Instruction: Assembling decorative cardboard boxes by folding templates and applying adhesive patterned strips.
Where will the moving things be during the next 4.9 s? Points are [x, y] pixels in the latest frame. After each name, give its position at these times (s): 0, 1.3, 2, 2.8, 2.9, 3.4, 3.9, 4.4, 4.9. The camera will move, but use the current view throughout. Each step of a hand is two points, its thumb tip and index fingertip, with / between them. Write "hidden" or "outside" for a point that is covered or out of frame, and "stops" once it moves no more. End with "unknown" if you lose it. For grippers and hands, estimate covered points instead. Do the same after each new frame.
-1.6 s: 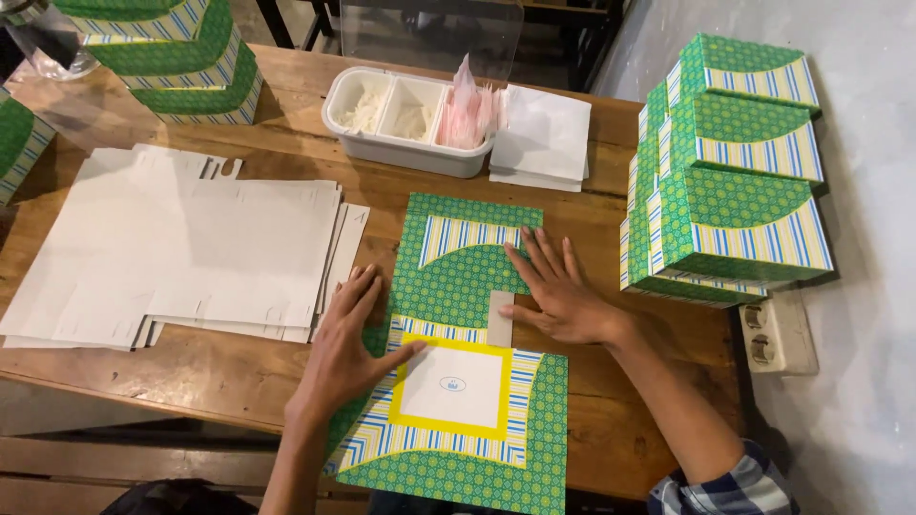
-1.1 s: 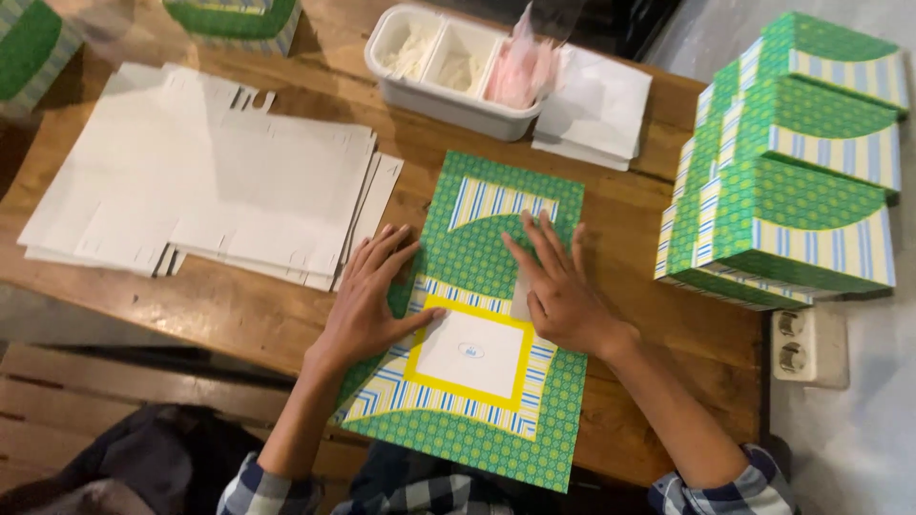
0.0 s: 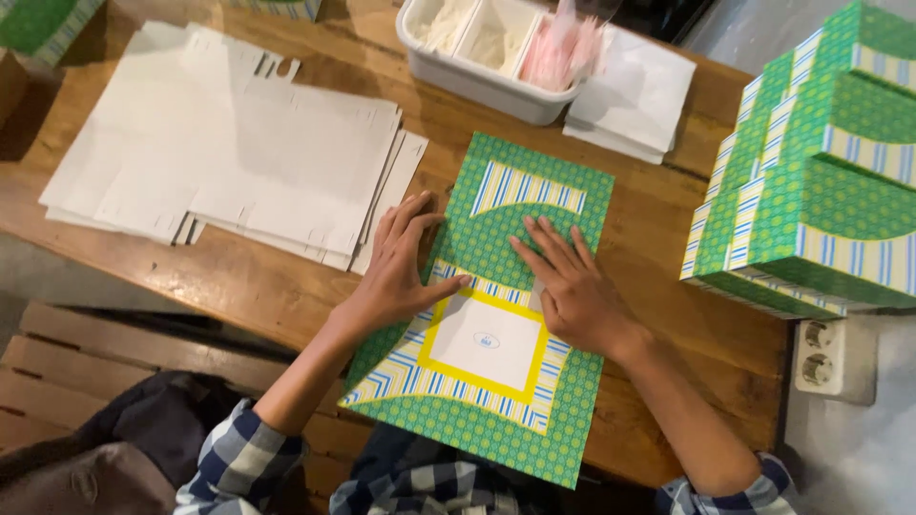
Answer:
left hand: [469, 282]/[445, 218] [512, 194]/[493, 138] [534, 203]/[510, 145] [548, 196]/[520, 145] [549, 193]/[520, 143] [498, 164]/[501, 152] [504, 162]/[495, 157] [480, 210]/[481, 209] [442, 247]/[447, 219]
right hand: [552, 284]/[507, 244] [555, 283]/[510, 243] [554, 287]/[511, 246] [532, 279]/[512, 243] stops

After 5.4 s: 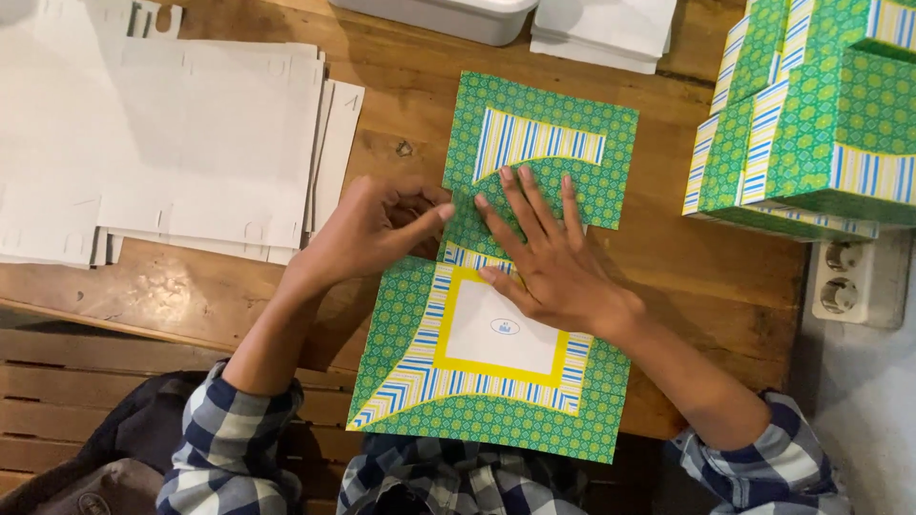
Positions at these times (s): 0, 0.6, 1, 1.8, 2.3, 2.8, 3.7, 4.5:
left hand: [454, 217]/[455, 213] [460, 228]/[474, 220] [471, 241]/[472, 213] [462, 215]/[448, 195] [449, 240]/[459, 198] [450, 259]/[463, 187] [461, 203]/[455, 190] [449, 261]/[461, 193]
right hand: [480, 271]/[472, 201] [480, 270]/[470, 220] [493, 254]/[484, 207] [486, 258]/[481, 224] stops

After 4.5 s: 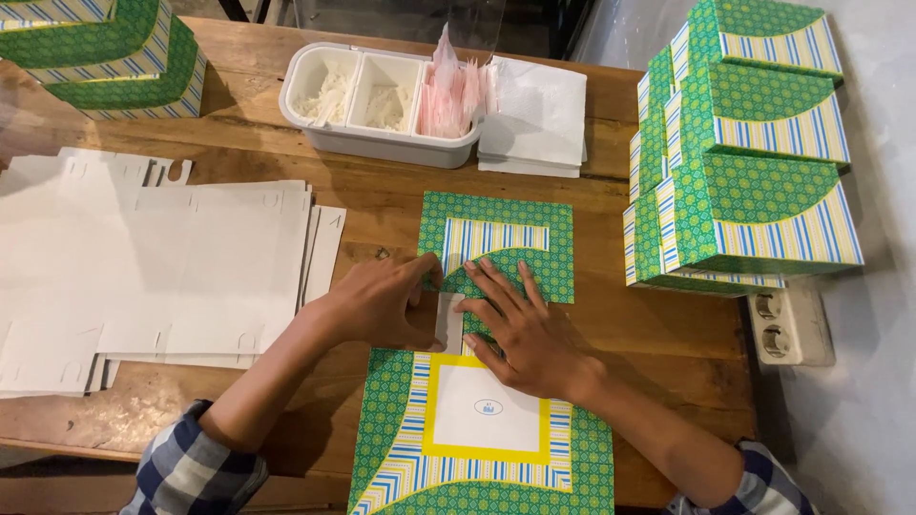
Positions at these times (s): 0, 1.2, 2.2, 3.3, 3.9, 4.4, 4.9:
green patterned cardboard box template: [491, 355] [491, 358] [490, 357] [492, 356] [491, 358] [519, 387] [524, 312]
left hand: [429, 347]/[435, 284] [437, 356]/[437, 284] [422, 332]/[435, 287] [435, 305]/[431, 282] [428, 359]/[446, 284] [434, 341]/[443, 332] [419, 317]/[389, 303]
right hand: [466, 339]/[456, 309] [465, 340]/[459, 312] [463, 340]/[453, 308] [464, 338]/[454, 306] [561, 326]/[536, 303] [610, 333]/[569, 329] [615, 344]/[573, 324]

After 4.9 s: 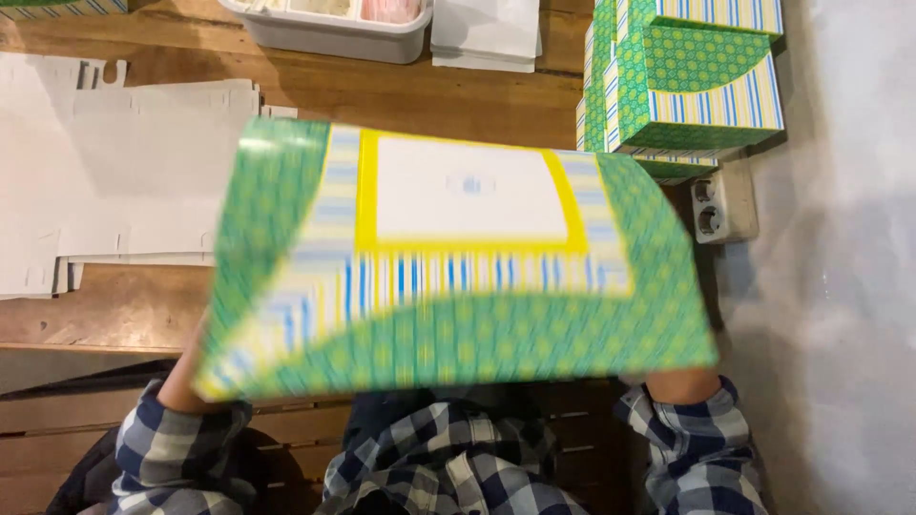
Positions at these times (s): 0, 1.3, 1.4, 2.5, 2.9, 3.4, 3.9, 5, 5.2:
green patterned cardboard box template: [465, 186] [437, 209] [438, 209] [444, 204] [444, 204] [441, 202] [438, 199] [433, 175] [432, 171]
left hand: [358, 180]/[329, 168] [422, 256]/[400, 230] [421, 256]/[400, 231] [513, 312]/[516, 279] [533, 330]/[526, 255] [452, 251]/[442, 181] [486, 213]/[484, 161] [489, 215]/[488, 143] [488, 216]/[487, 143]
right hand: [560, 229]/[518, 208] [449, 232]/[465, 242] [454, 231]/[462, 231] [484, 218]/[468, 184] [493, 215]/[464, 196] [522, 199]/[513, 191] [509, 201]/[510, 205] [519, 162]/[543, 112] [522, 152]/[546, 104]

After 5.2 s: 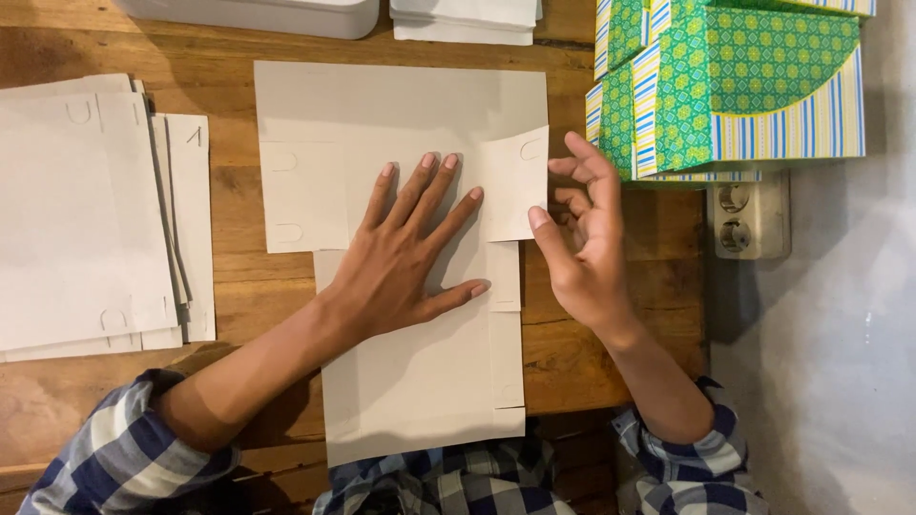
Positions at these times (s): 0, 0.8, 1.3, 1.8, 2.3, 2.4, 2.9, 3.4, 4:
green patterned cardboard box template: [412, 253] [411, 254] [415, 285] [401, 278] [407, 269] [408, 268] [407, 270] [407, 276] [410, 279]
left hand: [487, 285]/[483, 188] [456, 270]/[416, 123] [456, 267]/[457, 211] [444, 270]/[441, 212] [442, 266]/[447, 202] [440, 268]/[447, 203] stops
right hand: [535, 212]/[567, 142] [475, 248]/[478, 180] [491, 193]/[480, 169] [461, 176]/[452, 132] [462, 225]/[459, 118] [464, 237]/[459, 117] [461, 265]/[456, 122] [462, 206]/[458, 129] [465, 199]/[467, 120]

